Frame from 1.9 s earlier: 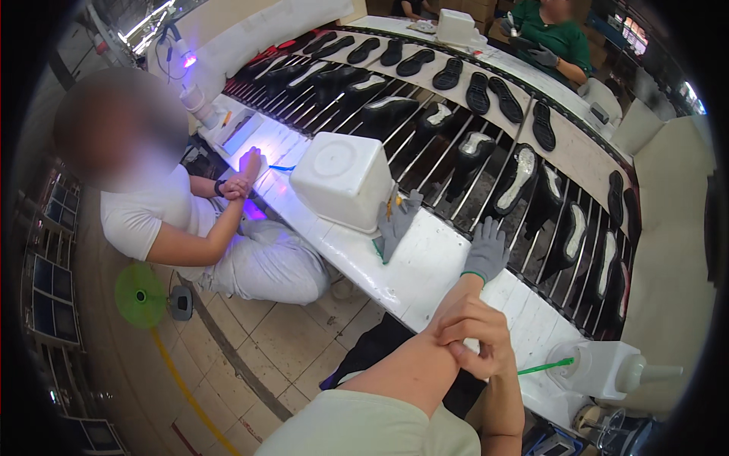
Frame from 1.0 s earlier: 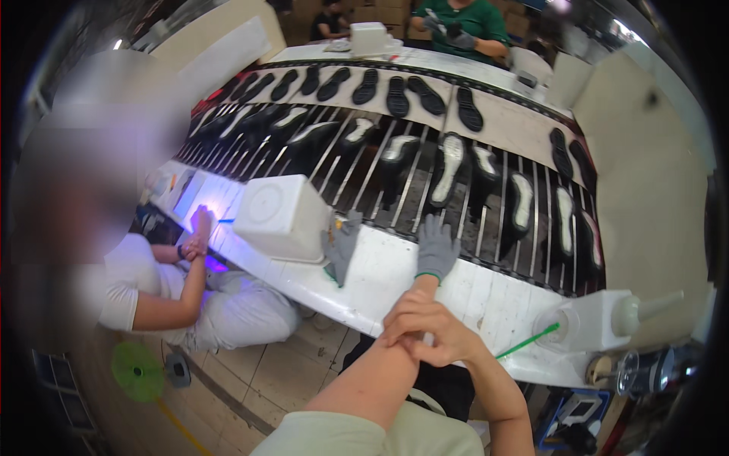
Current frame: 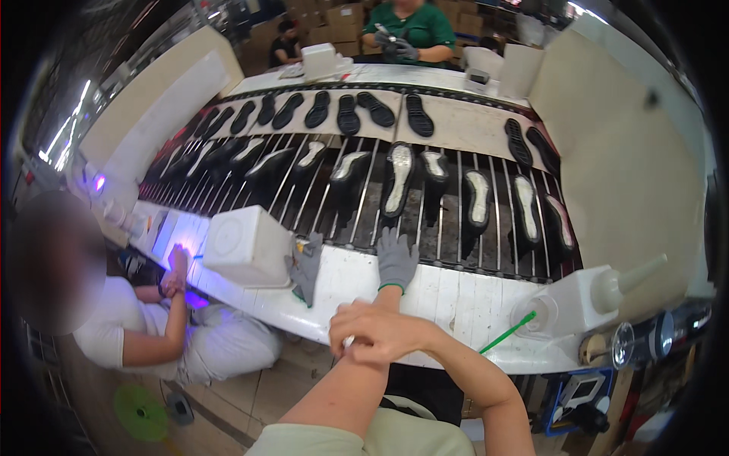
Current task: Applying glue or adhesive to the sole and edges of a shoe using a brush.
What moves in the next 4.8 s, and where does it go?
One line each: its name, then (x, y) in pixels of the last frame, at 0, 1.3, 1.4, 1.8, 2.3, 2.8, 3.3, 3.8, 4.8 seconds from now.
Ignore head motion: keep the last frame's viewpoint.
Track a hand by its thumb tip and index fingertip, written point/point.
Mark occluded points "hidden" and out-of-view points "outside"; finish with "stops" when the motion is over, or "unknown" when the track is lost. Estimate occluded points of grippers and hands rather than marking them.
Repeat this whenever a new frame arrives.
left hand: (415, 246)/(402, 235) (422, 245)/(410, 238) (422, 245)/(410, 238) (426, 243)/(412, 228) (381, 261)/(393, 235) (437, 250)/(432, 227) (437, 259)/(424, 236) (415, 263)/(415, 238) (425, 264)/(432, 243)
right hand: (354, 352)/(342, 352) (294, 455)/(245, 436) (305, 431)/(270, 416) (375, 303)/(373, 313) (382, 267)/(386, 237) (394, 256)/(395, 240) (383, 281)/(387, 250) (387, 288)/(390, 254) (403, 272)/(408, 255)

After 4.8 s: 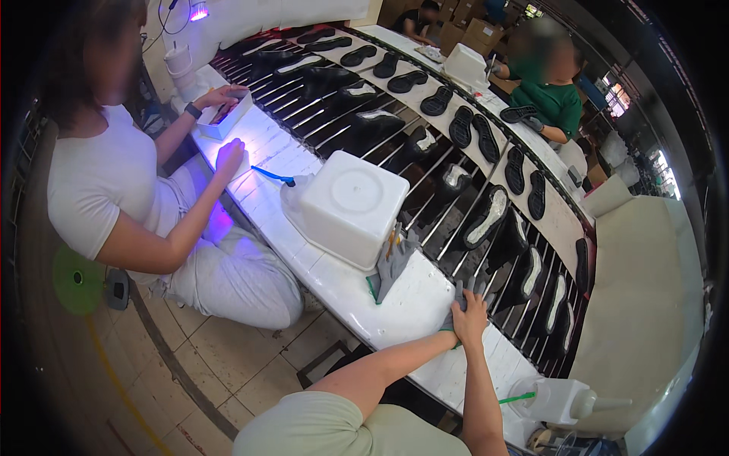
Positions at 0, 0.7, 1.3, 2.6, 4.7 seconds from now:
left hand: (457, 301)/(474, 288) (463, 305)/(474, 288) (469, 309)/(474, 294) (471, 315)/(477, 300) (481, 329)/(484, 316)

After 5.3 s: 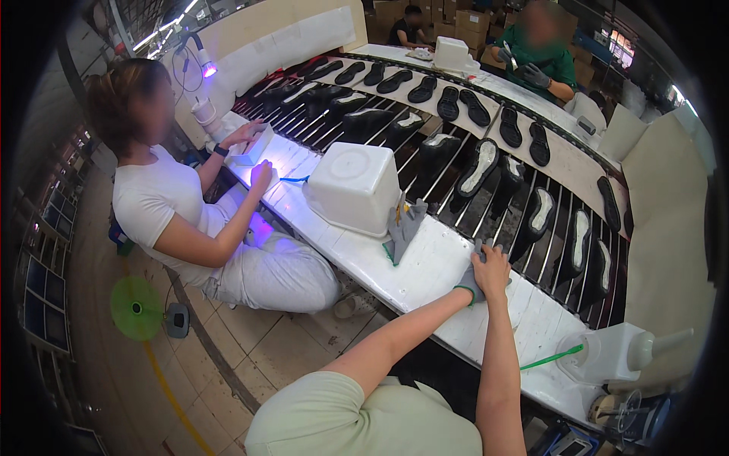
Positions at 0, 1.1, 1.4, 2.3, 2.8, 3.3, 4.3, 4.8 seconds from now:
right hand: (475, 256)/(485, 248) (476, 257)/(486, 249) (477, 257)/(486, 249) (480, 257)/(488, 250) (473, 256)/(483, 248) (474, 260)/(481, 250) (480, 258)/(485, 254) (512, 217)/(546, 212)

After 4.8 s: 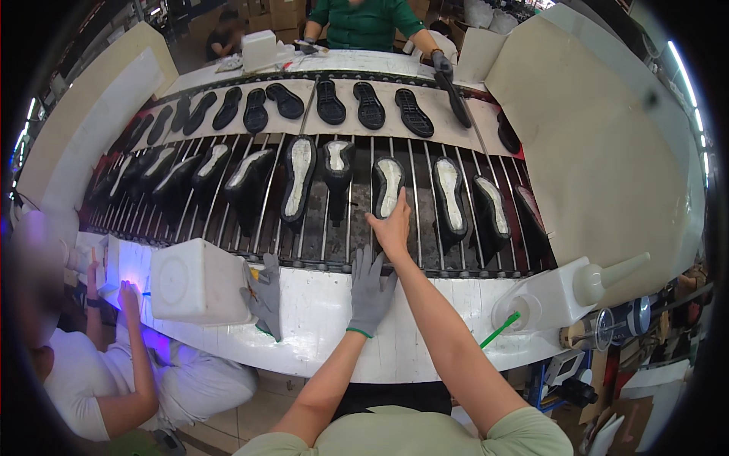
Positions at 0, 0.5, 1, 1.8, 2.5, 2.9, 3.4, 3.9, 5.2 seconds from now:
black ankle boot with white underside: (390, 194) (405, 255) (396, 386) (399, 364) (402, 364) (424, 365) (428, 364) (430, 365) (433, 367)
green glue brush: (499, 331) (499, 331) (499, 331) (526, 321) (525, 318) (462, 373) (454, 360) (463, 310) (454, 388)
left hand: (392, 276)/(380, 252) (375, 278)/(372, 249) (413, 405)/(425, 373) (415, 374)/(419, 340) (424, 386)/(414, 348) (443, 383)/(409, 365) (442, 383)/(415, 370) (449, 384)/(421, 365) (444, 377)/(431, 346)
right hand: (369, 213)/(407, 187) (441, 264)/(456, 225) (506, 343)/(515, 336) (530, 334)/(534, 331) (524, 333)/(522, 332) (468, 378)/(471, 368) (460, 369)/(466, 366) (471, 321)/(473, 325) (463, 389)/(469, 386)

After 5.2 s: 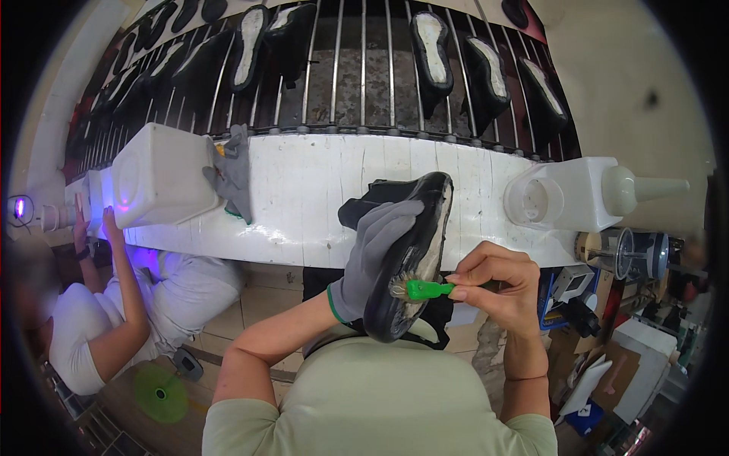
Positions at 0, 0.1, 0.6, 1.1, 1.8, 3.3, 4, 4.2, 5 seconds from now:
black ankle boot with white underside: (408, 253) (408, 255) (421, 229) (426, 186) (410, 169) (446, 232) (453, 244) (456, 247) (454, 252)
green glue brush: (435, 290) (436, 296) (455, 240) (459, 195) (462, 221) (497, 293) (515, 197) (518, 158) (517, 223)
left hand: (427, 270)/(404, 220) (430, 276)/(416, 216) (419, 290)/(453, 195) (395, 219)/(438, 177) (373, 197)/(425, 138) (436, 189)/(443, 176) (462, 240)/(447, 178) (466, 258)/(451, 175) (467, 241)/(460, 202)
right hand: (450, 292)/(459, 288) (451, 297)/(459, 292) (476, 242)/(494, 236) (493, 194)/(509, 188) (482, 222)/(492, 212) (511, 296)/(519, 283) (524, 214)/(534, 209) (532, 182)/(538, 178) (535, 238)/(547, 224)

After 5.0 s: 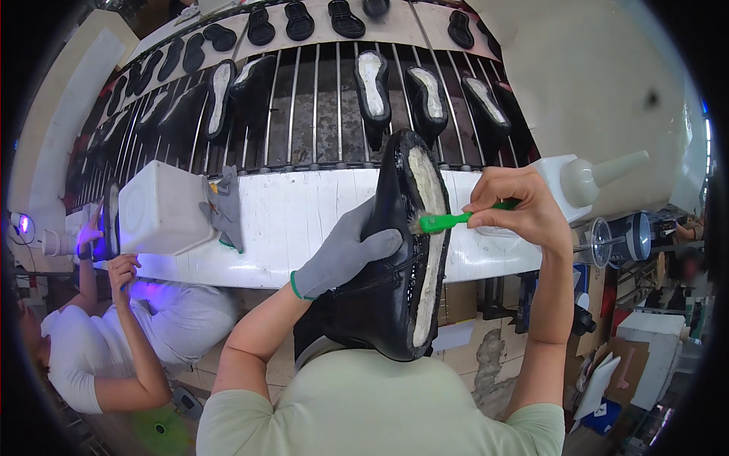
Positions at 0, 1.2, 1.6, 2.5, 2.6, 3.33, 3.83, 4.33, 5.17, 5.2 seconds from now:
black ankle boot with white underside: (399, 253) (395, 257) (392, 297) (381, 296) (382, 293) (383, 245) (317, 178) (368, 199) (329, 239) (330, 238)
green glue brush: (451, 220) (443, 298) (433, 283) (432, 272) (431, 271) (437, 268) (534, 129) (467, 141) (515, 213) (516, 218)
left hand: (402, 239)/(404, 212) (394, 202)/(411, 213) (415, 251)/(435, 254) (422, 308)/(439, 289) (428, 284)/(444, 262) (375, 182)/(400, 193) (281, 201)/(313, 141) (352, 234)/(351, 240) (323, 215)/(302, 184) (321, 218)/(300, 189)
right hand: (470, 230)/(481, 217) (460, 297)/(464, 282) (449, 282)/(452, 269) (445, 273)/(446, 258) (446, 272)/(449, 258) (457, 260)/(462, 252) (533, 159)/(528, 152) (482, 163)/(486, 154) (520, 233)/(524, 226) (524, 236)/(529, 231)

